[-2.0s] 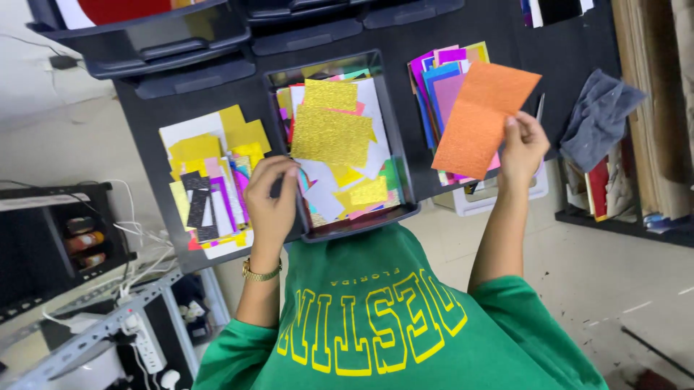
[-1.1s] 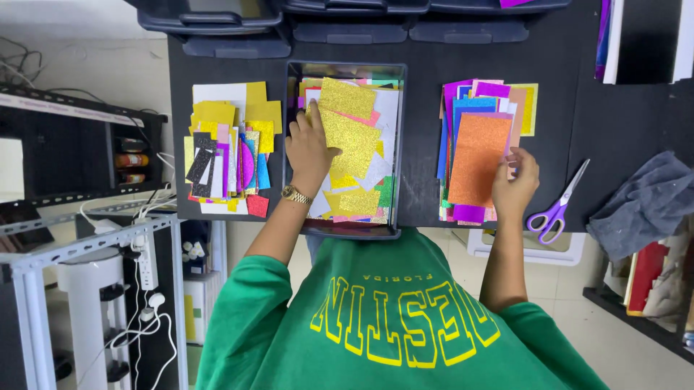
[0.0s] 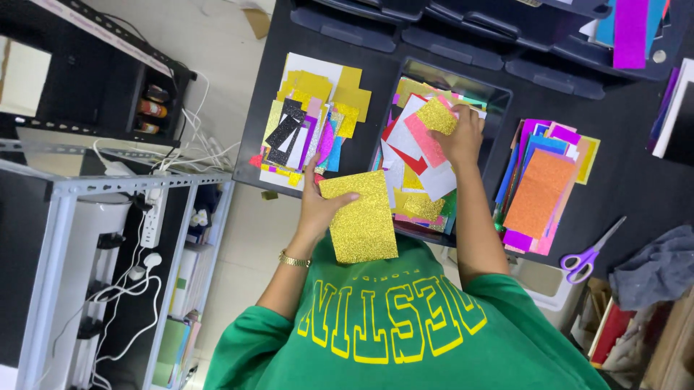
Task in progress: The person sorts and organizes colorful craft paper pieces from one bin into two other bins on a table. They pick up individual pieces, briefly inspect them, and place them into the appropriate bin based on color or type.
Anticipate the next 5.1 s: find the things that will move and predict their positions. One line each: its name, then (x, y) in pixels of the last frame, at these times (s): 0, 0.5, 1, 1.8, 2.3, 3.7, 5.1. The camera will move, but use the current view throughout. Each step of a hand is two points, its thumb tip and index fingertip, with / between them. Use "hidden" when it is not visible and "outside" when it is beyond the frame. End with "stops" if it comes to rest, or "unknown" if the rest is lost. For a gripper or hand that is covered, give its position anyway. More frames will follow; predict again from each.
large gold glitter sheet: (360, 217) (363, 194) (410, 120) (282, 157) (275, 180) (304, 160) (527, 135)
small gold glitter rectangle: (437, 117) (460, 135) (441, 157) (371, 124) (293, 133) (299, 135) (299, 135)
pink glitter sheet: (426, 141) (435, 142) (404, 159) (302, 195) (282, 221) (317, 202) (495, 169)
left hand: (356, 199)/(312, 154) (361, 201)/(343, 166) (409, 172)/(396, 141) (290, 194)/(269, 174) (273, 226)/(259, 202) (309, 209)/(289, 186) (496, 184)/(499, 174)
right hand: (429, 136)/(452, 111) (451, 142)/(461, 132) (427, 164)/(440, 153) (380, 130)/(394, 103) (288, 148)/(293, 133) (434, 132)/(450, 122) (573, 198)/(576, 194)

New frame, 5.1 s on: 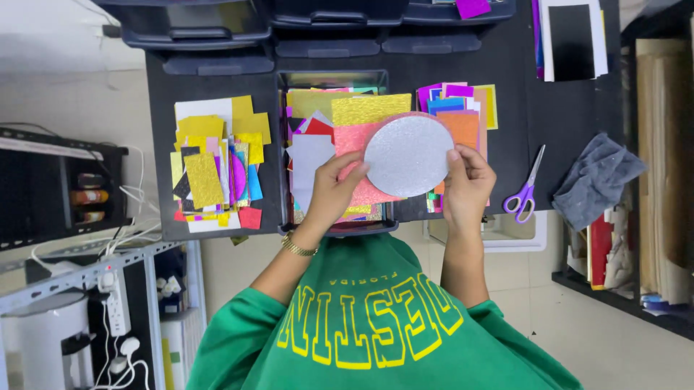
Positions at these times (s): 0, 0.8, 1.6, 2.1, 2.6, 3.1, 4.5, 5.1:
large gold glitter sheet: (369, 113) (404, 121) (332, 131) (415, 127) (464, 119) (454, 122) stops
pink glitter sheet: (352, 154) (390, 160) (343, 168) (415, 168) (459, 151) (447, 153) stops
silver glitter circle: (409, 155) (447, 154) (460, 142) (475, 134) hidden hidden hidden hidden
silver glitter sheet: (311, 165) (311, 165) (311, 165) (311, 165) (318, 157) (319, 155) (273, 185) (297, 228)
large red sheet: (319, 128) (319, 128) (319, 128) (319, 128) (319, 128) (319, 128) (337, 169) (326, 228)
silver glitter sheet: hidden hidden hidden hidden hidden hidden (289, 157) (305, 168)
left hand: (367, 166)/(368, 155) (404, 164)/(406, 161) (351, 169)/(350, 155) (418, 171)/(389, 131) (339, 179)/(301, 150) (334, 183)/(297, 147) (259, 188)/(248, 169) (286, 250)/(278, 221)
right hand: (452, 152)/(453, 148) (480, 149)/(484, 147) (486, 142)/(491, 139) (433, 169)/(434, 156) (475, 152)/(483, 147) (436, 148)/(436, 140) (356, 160)/(353, 146) (313, 177)/(321, 146)

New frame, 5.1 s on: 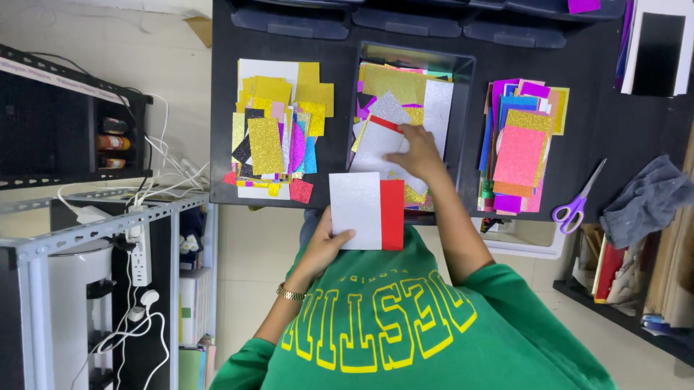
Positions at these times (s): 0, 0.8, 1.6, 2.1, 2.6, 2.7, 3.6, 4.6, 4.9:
silver glitter sheet: (356, 210) (358, 155) (293, 158) (279, 146) (334, 126) (331, 130) (256, 152) (323, 123) (379, 132)
large red sheet: (391, 214) (395, 201) (314, 129) (315, 125) (381, 124) (378, 126) (294, 133) (347, 105) (405, 114)
silver glitter sheet: (380, 151) (357, 199) (283, 176) (284, 157) hidden hidden hidden hidden hidden
red paper rectangle: (385, 124) (385, 124) (317, 132) (350, 128) (381, 125) (378, 125) hidden hidden hidden
silver glitter rectangle: (419, 170) (419, 170) (419, 170) (415, 161) (347, 169) (341, 169) (268, 168) hidden hidden
long gold glitter strip: (393, 85) (393, 85) (393, 85) (393, 85) (393, 85) (393, 85) (407, 76) (298, 152) (335, 153)
left hand: (353, 232)/(345, 201) (356, 194)/(339, 169) (313, 184)/(269, 185) (299, 182)/(256, 174) (339, 185)/(323, 159) (348, 186)/(323, 161) (287, 183)/(244, 174) (329, 171)/(290, 160) (368, 174)/(347, 156)
right hand: (385, 161)/(396, 129) (371, 182)/(367, 162) (359, 184)/(348, 157) (425, 160)/(427, 152) (365, 166)/(375, 155) (357, 167)/(367, 155) (434, 86)/(437, 78) (375, 156)/(394, 129) (381, 178)/(388, 149)

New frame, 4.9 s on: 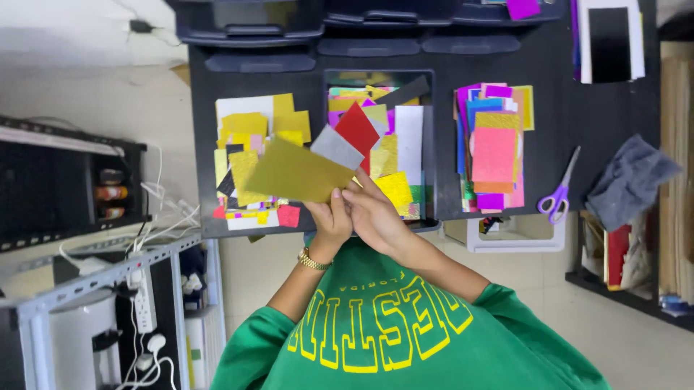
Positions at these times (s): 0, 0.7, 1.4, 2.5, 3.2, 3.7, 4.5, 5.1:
silver glitter sheet: (336, 148) (504, 147) stops
large red sheet: (357, 129) (521, 148) stops
long gold glitter strip: (298, 173) (484, 138) stops
long silver glitter strip: (409, 144) (409, 144) (409, 144) (409, 144) (379, 189) (391, 205) (378, 196) (303, 204)
purple glitter circle: hidden hidden hidden hidden hidden hidden (360, 125) (373, 134)
small red square: (352, 157) (352, 157) (352, 157) (363, 203) hidden hidden (351, 202) (351, 202)
small pale gold card: (375, 118) (375, 118) (375, 118) (367, 142) hidden hidden (359, 162) (359, 162)
left hand: (334, 190)/(310, 175) (396, 185)/(381, 157) (365, 175)/(360, 140) (363, 197)/(361, 172) (365, 205)/(367, 192) (367, 213)/(376, 212) (392, 206)/(400, 192) (316, 197)/(320, 187)
right hand: (343, 191)/(347, 163) (499, 170)/(518, 173) (496, 171)/(513, 160) (375, 135)/(372, 128) (414, 183)/(405, 162) (438, 199)/(430, 194) (397, 151)/(395, 147) (391, 137)/(386, 133)

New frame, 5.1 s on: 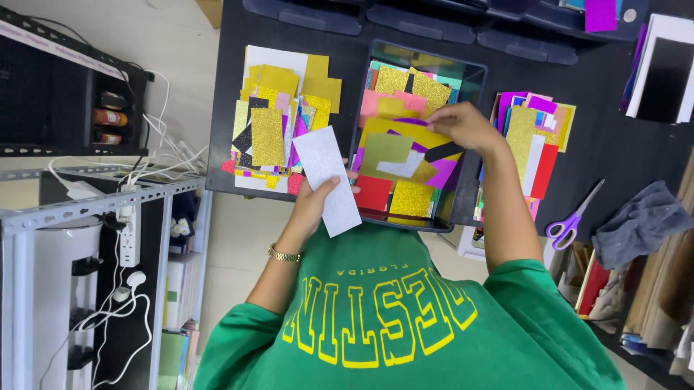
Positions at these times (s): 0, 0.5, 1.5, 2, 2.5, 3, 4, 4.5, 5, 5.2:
long silver glitter strip: (326, 181) (342, 173) (378, 159) (403, 164) (412, 163) (404, 172) (399, 181) (419, 167) (523, 153) (527, 153)
purple glitter circle: (412, 122) (478, 68) (615, 170) (602, 176) outside (599, 155) (533, 158) stops
left hand: (340, 177)/(346, 167) (352, 168)/(359, 156) (387, 153)/(391, 144) (409, 159)/(409, 148) (415, 158)/(413, 146) (404, 169)/(404, 156) (396, 164)/(393, 165) (405, 164)/(405, 156) (362, 166)/(366, 145) (392, 181)/(394, 137)
right hand: (429, 130)/(425, 124) (529, 84)/(532, 79) (645, 205)/(651, 205) (639, 205)/(645, 202) outside (610, 190)/(623, 184) (570, 172)/(577, 161) (445, 183)/(443, 175) (533, 173)/(539, 171) (524, 169)/(531, 165)

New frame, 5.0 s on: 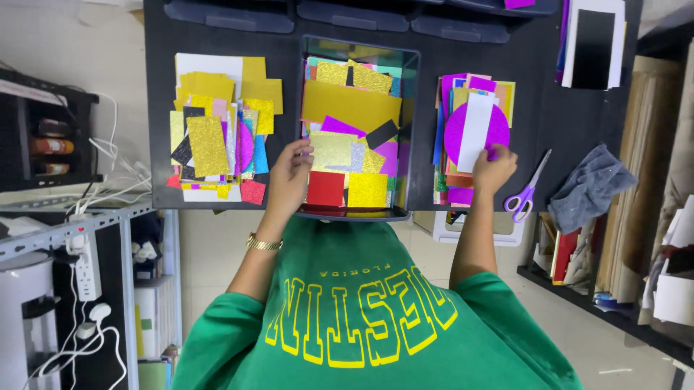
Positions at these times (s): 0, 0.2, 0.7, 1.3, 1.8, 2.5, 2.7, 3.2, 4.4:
small red square: (325, 188) (325, 188) (325, 188) (359, 171) (373, 150) (385, 150) (387, 163) (356, 188) (330, 216)
small pale gold card: (331, 148) (339, 151) (346, 168) (332, 156) (328, 160) (312, 154) (313, 169) hidden (338, 190)
small silver glitter card: (356, 158) (356, 158) (359, 166) (328, 125) (315, 131) (292, 126) (310, 139) hidden hidden
pale gold glitter rectangle: (338, 170) (342, 165) (351, 153) (363, 138) (354, 131) (359, 145) (366, 177) (353, 218) (358, 210)
left hand: (310, 163)/(311, 141) (345, 175)/(341, 130) (337, 177)/(342, 148) (341, 143)/(338, 139) (334, 145)/(332, 142) (311, 133)/(311, 130) (318, 154)/(314, 151) (340, 204)/(338, 176) (333, 214)/(337, 188)
right hand: (487, 150)/(492, 147) (476, 147)/(482, 142) (369, 169)/(368, 148) (381, 155)/(389, 132) (384, 145)/(392, 135) (400, 143)/(404, 124) (400, 152)/(400, 132) (367, 181)/(359, 162) (349, 191)/(346, 183)

